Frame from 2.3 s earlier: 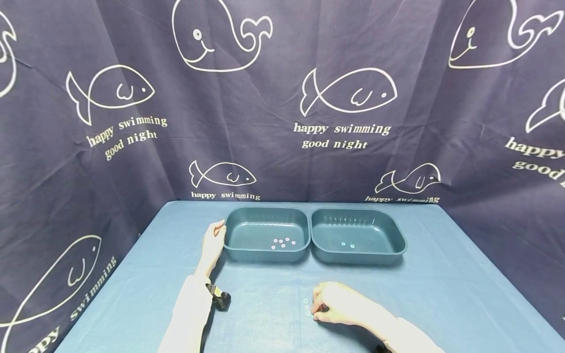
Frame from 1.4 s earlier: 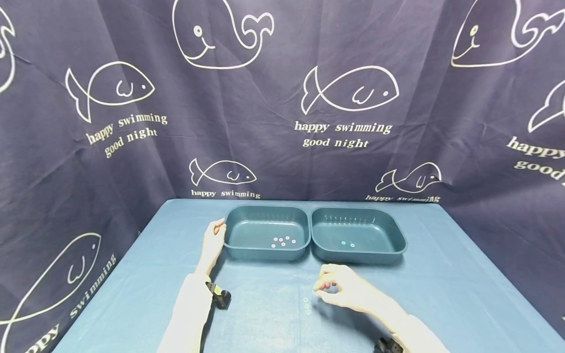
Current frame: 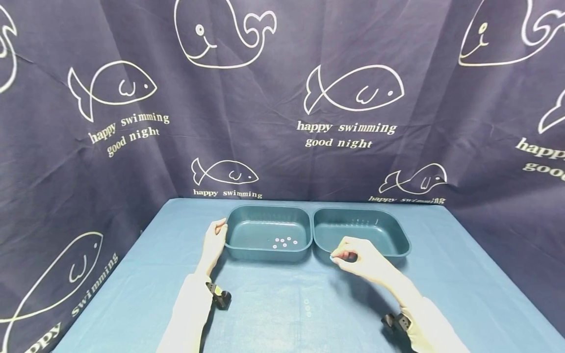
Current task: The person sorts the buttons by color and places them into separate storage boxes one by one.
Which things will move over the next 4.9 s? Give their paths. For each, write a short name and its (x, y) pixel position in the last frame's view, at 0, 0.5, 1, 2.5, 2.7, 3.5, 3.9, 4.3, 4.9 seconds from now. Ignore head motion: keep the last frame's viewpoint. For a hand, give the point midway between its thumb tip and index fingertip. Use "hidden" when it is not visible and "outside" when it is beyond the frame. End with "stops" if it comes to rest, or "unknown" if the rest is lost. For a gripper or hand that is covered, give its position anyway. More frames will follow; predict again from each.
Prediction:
small light blue button: (332, 258) (340, 248) (350, 241) (365, 239) (360, 246) stops
right hand: (339, 261) (347, 251) (357, 244) (371, 240) (372, 239) (372, 239) (364, 238) (350, 243) (331, 258)

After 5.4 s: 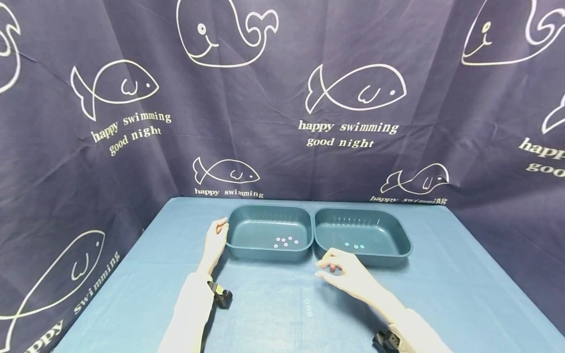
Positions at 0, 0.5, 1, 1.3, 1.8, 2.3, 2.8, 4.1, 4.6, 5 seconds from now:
small light blue button: (307, 301) (307, 301) (307, 301) (307, 301) (307, 301) (308, 302) (308, 303) (329, 253) (346, 238) (349, 236)
right hand: (321, 273) (314, 286) (314, 297) (313, 302) (312, 304) (313, 306) (312, 303) (334, 255) (352, 240) (354, 237)

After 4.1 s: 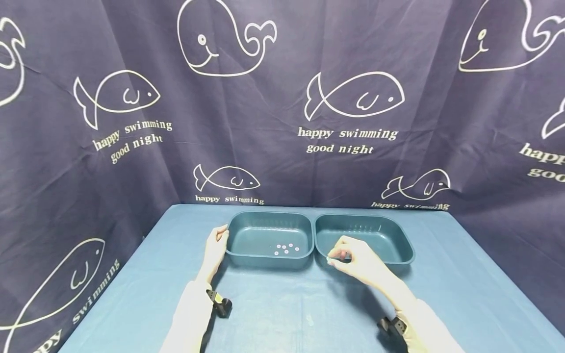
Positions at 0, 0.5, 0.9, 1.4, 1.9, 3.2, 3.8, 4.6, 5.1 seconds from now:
small light blue button: (329, 260) (347, 244) (350, 242) (350, 243) (353, 241) (353, 247) stops
right hand: (335, 262) (352, 246) (355, 243) (355, 245) (358, 243) (364, 242) (358, 243) (331, 268) (319, 288)

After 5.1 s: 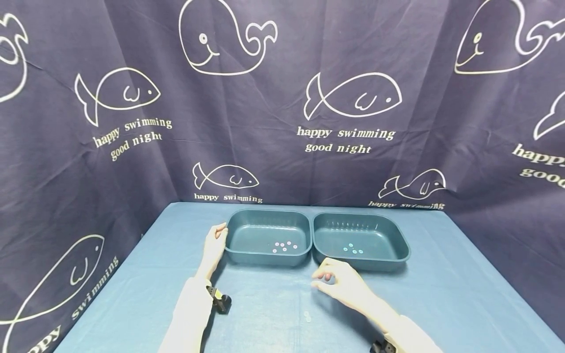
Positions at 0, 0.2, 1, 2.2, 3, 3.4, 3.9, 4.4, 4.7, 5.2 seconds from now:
small light blue button: (307, 313) (307, 313) (307, 313) (306, 315) (307, 315) (305, 311) (309, 297) (312, 281) (315, 274) (326, 260)
right hand: (318, 285) (314, 288) (311, 308) (310, 317) (309, 317) (311, 313) (315, 300) (319, 284) (322, 278) (332, 263)

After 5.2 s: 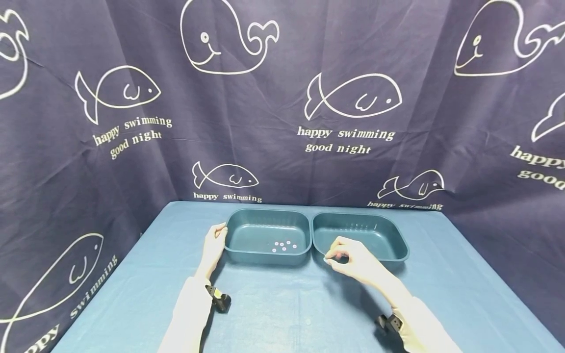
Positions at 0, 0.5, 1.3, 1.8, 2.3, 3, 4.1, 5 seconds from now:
small light blue button: (326, 260) (334, 253) (326, 277) (326, 277) (326, 277) (329, 283) (328, 277) (351, 245)
right hand: (332, 263) (339, 256) (335, 269) (333, 275) (333, 279) (335, 285) (333, 280) (358, 249)

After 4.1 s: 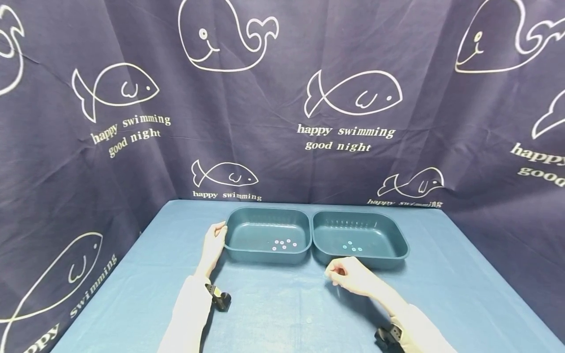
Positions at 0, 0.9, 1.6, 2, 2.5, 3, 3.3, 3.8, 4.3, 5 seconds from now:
small light blue button: (328, 276) (351, 243) (368, 232) (370, 231) (367, 231) (356, 240) stops
right hand: (334, 278) (358, 247) (376, 234) (379, 233) (375, 232) (373, 233) (374, 234) (372, 236) (358, 251) (331, 280)

